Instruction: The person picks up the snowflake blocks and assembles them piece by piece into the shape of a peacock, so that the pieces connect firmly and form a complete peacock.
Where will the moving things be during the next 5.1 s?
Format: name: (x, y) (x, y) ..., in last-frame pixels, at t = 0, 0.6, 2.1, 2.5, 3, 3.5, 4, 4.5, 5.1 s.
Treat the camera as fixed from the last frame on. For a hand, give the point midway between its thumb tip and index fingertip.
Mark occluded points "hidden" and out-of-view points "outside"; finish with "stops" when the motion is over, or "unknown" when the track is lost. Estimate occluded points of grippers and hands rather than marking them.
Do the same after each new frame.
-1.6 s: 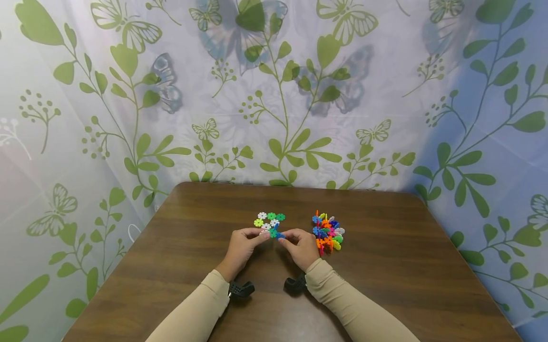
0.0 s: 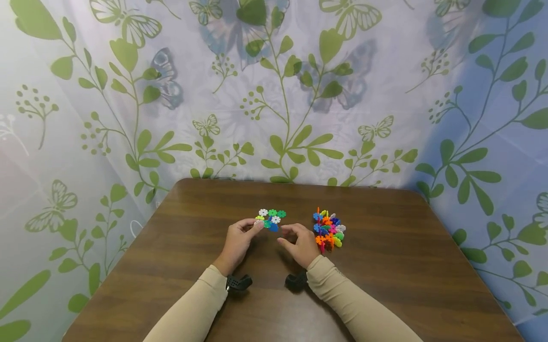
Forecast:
blue snowflake block: (274, 227) (261, 227) (267, 241) (266, 244) (268, 243) (266, 240) (268, 241) (271, 244) (281, 241)
green and gray snowflake block pair: (265, 224) (255, 220) (266, 231) (266, 233) (268, 233) (264, 229) (266, 230) (271, 232) (280, 230)
white snowflake block: (267, 223) (267, 223) (276, 227) (274, 230) (274, 230) (271, 225) (273, 226) (278, 229) (288, 228)
left hand: (267, 224) (255, 217) (268, 227) (270, 228) (272, 228) (267, 225) (269, 226) (273, 228) (284, 226)
right hand: (283, 234) (274, 224) (281, 228) (280, 230) (280, 231) (293, 245) (350, 228) (344, 232) (338, 221)

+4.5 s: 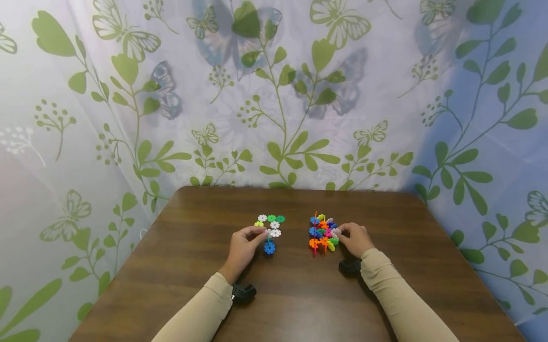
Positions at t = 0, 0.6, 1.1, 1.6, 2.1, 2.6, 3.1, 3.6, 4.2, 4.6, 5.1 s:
multicolored snowflake block assembly: (324, 233) (321, 231) (318, 231) (315, 234) (312, 235) (312, 239) (312, 238) (311, 239) (313, 238) (317, 236) (321, 238)
blue snowflake block: (270, 248) (279, 245) (290, 237) (294, 238) (292, 240) (292, 243) (294, 244) (291, 245) (295, 244) (299, 241) (303, 240)
green and gray snowflake block pair: (269, 237) (278, 235) (292, 228) (296, 229) (296, 231) (296, 233) (297, 233) (296, 235) (300, 234) (303, 232) (306, 231)
white snowflake block: (276, 233) (286, 232) (299, 226) (304, 228) (303, 230) (303, 233) (304, 231) (302, 233) (305, 232) (311, 231) (314, 228)
left hand: (271, 233) (282, 230) (297, 223) (303, 225) (302, 226) (302, 228) (302, 228) (302, 228) (304, 228) (295, 221) (289, 221)
right hand: (342, 235) (335, 224) (330, 220) (325, 222) (326, 227) (324, 239) (323, 238) (321, 239) (324, 238) (330, 237) (338, 238)

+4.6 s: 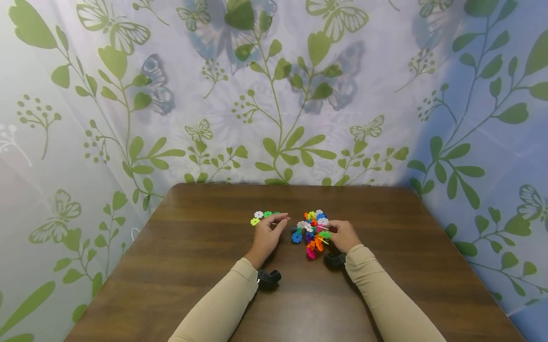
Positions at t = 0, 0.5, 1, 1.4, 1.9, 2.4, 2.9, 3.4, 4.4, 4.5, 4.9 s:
blue snowflake block: (296, 237) (300, 236) (303, 232) (306, 233) (307, 233) (307, 233) hidden hidden hidden hidden hidden
green and gray snowflake block pair: (300, 228) (303, 227) (309, 226) (311, 226) (313, 226) (313, 226) hidden hidden hidden hidden hidden
white snowflake block: (271, 222) (271, 222) (271, 222) (271, 222) (271, 222) (271, 222) (271, 222) (270, 223) (273, 242) (274, 242) (274, 233)
yellow snowflake block: (255, 221) (255, 221) (255, 221) (255, 221) (255, 221) (255, 221) (255, 223) (254, 223) (262, 230) stops
left hand: (292, 218) (286, 218) (262, 216) (259, 216) (258, 217) (257, 221) (261, 224) (262, 228) (270, 230) stops
right hand: (327, 233) (335, 234) (339, 238) (341, 238) (343, 236) (336, 213) (269, 225) (270, 229) (271, 241) (273, 240) (277, 232)

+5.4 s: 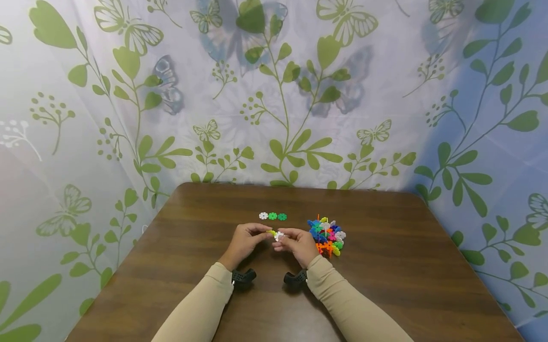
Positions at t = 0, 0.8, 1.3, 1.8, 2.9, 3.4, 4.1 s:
yellow snowflake block: (273, 233) (275, 232) (274, 231) (276, 228) (282, 230) (282, 229) (280, 243)
white snowflake block: (264, 216) (264, 216) (263, 215) (263, 219) (276, 235) stops
left hand: (276, 233) (278, 228) (269, 218) (271, 218) (280, 239) (277, 235) (275, 233)
right hand: (282, 235) (281, 233) (280, 237) (281, 235) (285, 236) (283, 235) (277, 245)

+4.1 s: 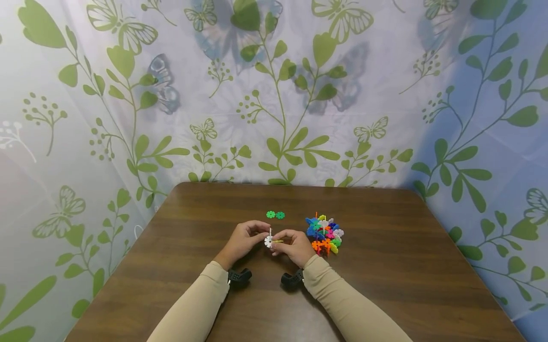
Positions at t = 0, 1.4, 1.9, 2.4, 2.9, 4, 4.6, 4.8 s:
white snowflake block: (269, 241) (271, 238) (273, 234) (276, 231) (275, 233) (263, 229) stops
yellow snowflake block: (278, 241) (278, 238) (281, 235) (284, 233) (282, 234) (268, 235) (266, 237) (264, 239)
white snowflake block: (271, 232) (275, 230) (277, 228) (281, 225) (281, 226) (268, 227) (267, 229) (266, 231)
light green snowflake block: (271, 215) (270, 219) (265, 230) (268, 231) (269, 233) (257, 224) stops
left hand: (273, 232) (276, 220) (271, 229) (271, 234) (273, 235) (261, 222) stops
right hand: (275, 244) (277, 238) (280, 235) (283, 233) (281, 234) (280, 232) (279, 220) (277, 225)

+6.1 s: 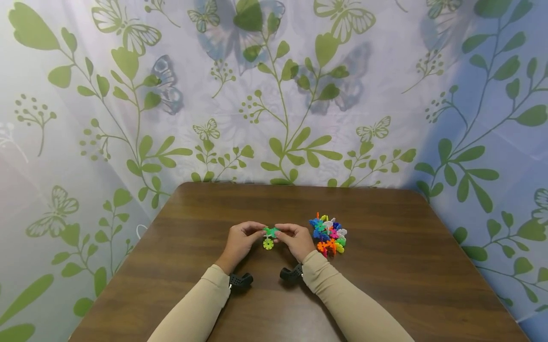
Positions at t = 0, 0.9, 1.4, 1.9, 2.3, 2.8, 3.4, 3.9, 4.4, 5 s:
multicolored snowflake block assembly: (329, 235) (329, 235) (329, 235) (329, 235) (325, 237) (320, 236) (317, 237) (324, 246) (327, 249) (314, 243)
right hand: (279, 230) (277, 236) (280, 238) (312, 233) (323, 230) (327, 233) (325, 238) (327, 242) (331, 243) (318, 237)

